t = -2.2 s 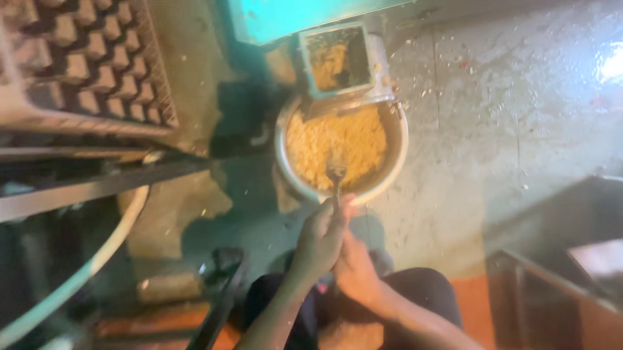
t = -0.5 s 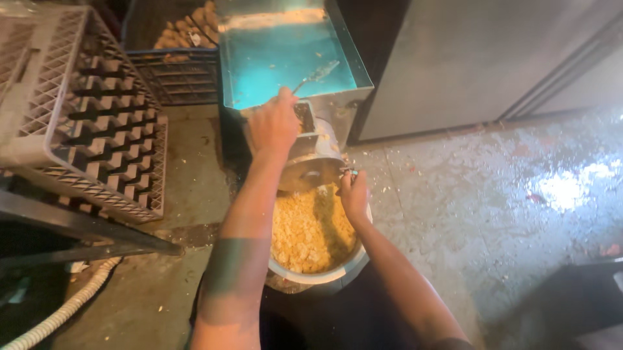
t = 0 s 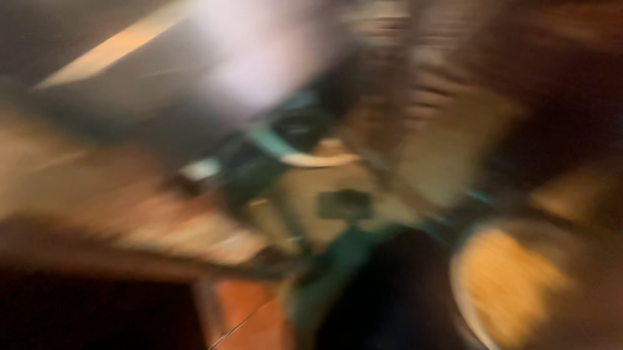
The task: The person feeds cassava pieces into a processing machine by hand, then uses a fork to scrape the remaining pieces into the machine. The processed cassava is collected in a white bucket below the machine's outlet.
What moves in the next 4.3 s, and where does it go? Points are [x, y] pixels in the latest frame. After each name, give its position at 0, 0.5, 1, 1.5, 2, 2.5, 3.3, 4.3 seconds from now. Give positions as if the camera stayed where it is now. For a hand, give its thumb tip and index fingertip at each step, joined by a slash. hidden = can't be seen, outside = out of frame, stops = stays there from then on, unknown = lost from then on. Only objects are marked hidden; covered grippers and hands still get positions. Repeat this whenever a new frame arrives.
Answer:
round hinged metal machine cover: outside outside outside outside outside outside outside [608, 275]

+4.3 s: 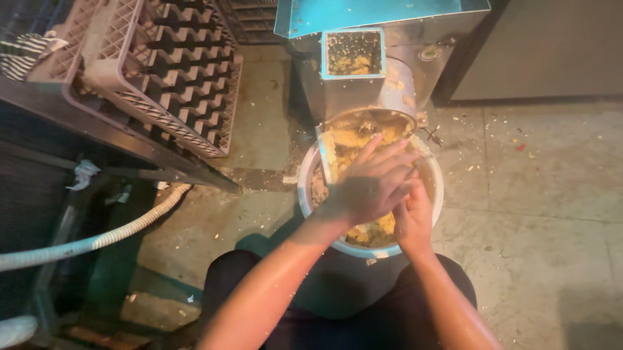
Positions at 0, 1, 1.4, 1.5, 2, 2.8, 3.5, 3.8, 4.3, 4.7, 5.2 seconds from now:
metal fork: hidden [330, 214] [370, 216] [368, 213] [338, 227] [350, 218] [340, 222] [341, 226] [360, 211] [342, 216] [337, 218]
round hinged metal machine cover: [328, 167] [326, 181] [322, 178] [321, 177] [323, 179] [324, 178] [327, 176] [329, 177] [321, 177] stops
left hand: [411, 183]/[411, 171] [313, 155]/[307, 142] [317, 155]/[309, 140] [315, 156]/[309, 141] [311, 158]/[310, 143] [318, 156]/[313, 143] [320, 154]/[312, 142] [324, 156]/[313, 143] [322, 164]/[314, 142] [317, 157]/[314, 142] [323, 161]/[313, 142]
right hand: [395, 194]/[393, 186] [339, 244]/[340, 245] [370, 230]/[367, 237] [372, 230]/[370, 239] [348, 251]/[346, 250] [359, 251]/[352, 246] [348, 244]/[335, 240] [349, 245]/[341, 238] [370, 246]/[362, 234] [351, 245]/[340, 235] [348, 247]/[337, 236]

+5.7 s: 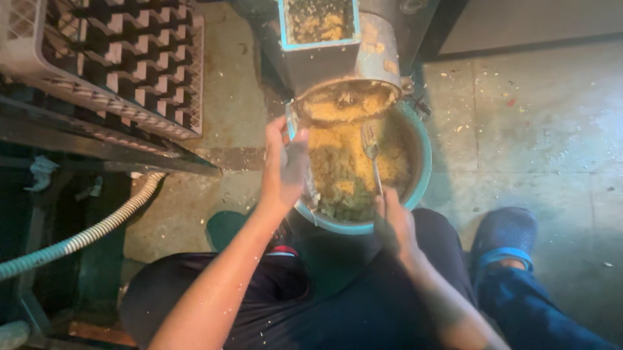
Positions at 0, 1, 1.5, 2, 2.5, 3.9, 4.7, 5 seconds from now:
metal fork: [376, 172] [376, 146] [376, 151] [379, 148] [382, 145] [384, 141] [360, 145] [389, 139]
right hand: [377, 202]/[378, 197] [393, 182]/[390, 157] [379, 164]/[373, 169] [327, 125]/[326, 107] [386, 160]/[386, 155] [399, 172]/[393, 149] [380, 167]/[373, 153] [397, 168]/[393, 153]

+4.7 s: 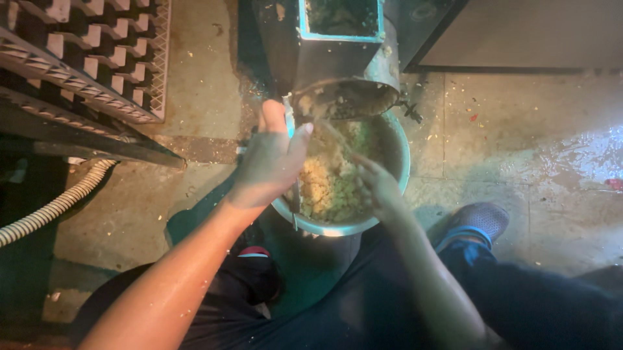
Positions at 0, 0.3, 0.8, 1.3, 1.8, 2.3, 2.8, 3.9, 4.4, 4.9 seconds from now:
metal fork: [344, 146] [374, 143] [379, 111] [362, 120] [380, 161] [347, 145] [385, 105] [369, 133] [355, 133] [343, 133]
right hand: [362, 170]/[355, 155] [380, 172]/[376, 157] [386, 137]/[384, 119] [361, 131]/[364, 118] [381, 180]/[378, 173] [355, 165]/[353, 157] [382, 132]/[387, 116] [372, 161]/[375, 139] [320, 137]/[318, 115] [340, 153]/[350, 136]

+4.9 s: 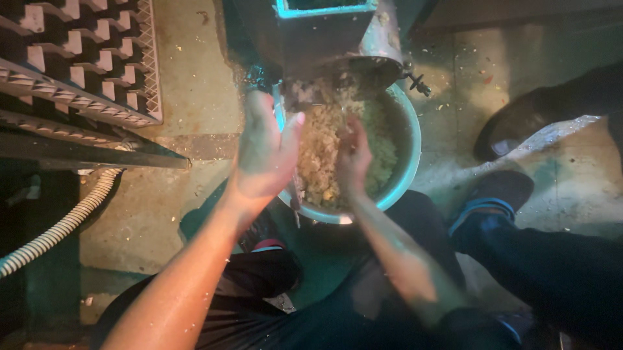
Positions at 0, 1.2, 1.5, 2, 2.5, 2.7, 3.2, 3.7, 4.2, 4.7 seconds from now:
metal fork: [346, 115] [343, 135] [307, 116] [327, 140] [340, 106] [358, 109] [342, 102] [382, 118] [346, 107] [358, 160]
left hand: [297, 116]/[278, 104] [294, 117]/[273, 107] [295, 118]/[268, 107] stops
right hand: [344, 136]/[353, 117] [363, 154]/[358, 138] [311, 145]/[315, 112] [336, 164]/[331, 142] [337, 131]/[342, 106] [357, 118]/[360, 98] [359, 123]/[347, 104] [393, 148]/[387, 126] [352, 113]/[351, 98] [369, 164]/[361, 154]

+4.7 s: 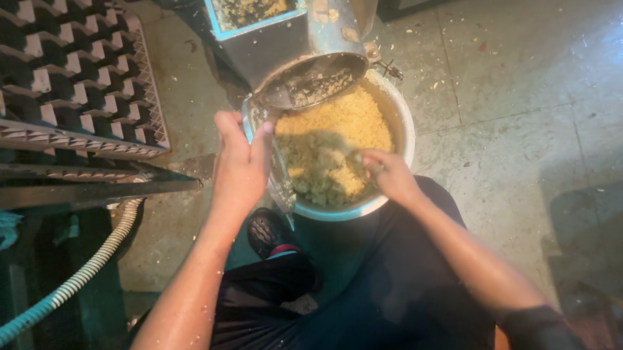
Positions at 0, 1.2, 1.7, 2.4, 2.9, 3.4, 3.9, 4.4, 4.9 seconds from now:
metal fork: [353, 155] [345, 128] [287, 105] [322, 105] [361, 172] [336, 96] [309, 109] [308, 111] [362, 151]
left hand: [266, 124]/[243, 119] [270, 124]/[244, 118] [267, 125]/[243, 118] [270, 124]/[247, 118] [266, 122]/[240, 116] [253, 126]/[232, 119] [250, 128]/[228, 121] [257, 127]/[234, 119] [265, 123]/[237, 115]
right hand: [364, 156]/[355, 148] [360, 133]/[358, 133] [302, 132]/[291, 99] [333, 120]/[324, 99] [372, 176]/[365, 171] [335, 113]/[341, 83] [310, 120]/[315, 92] [316, 131]/[308, 104] [385, 160]/[376, 154]

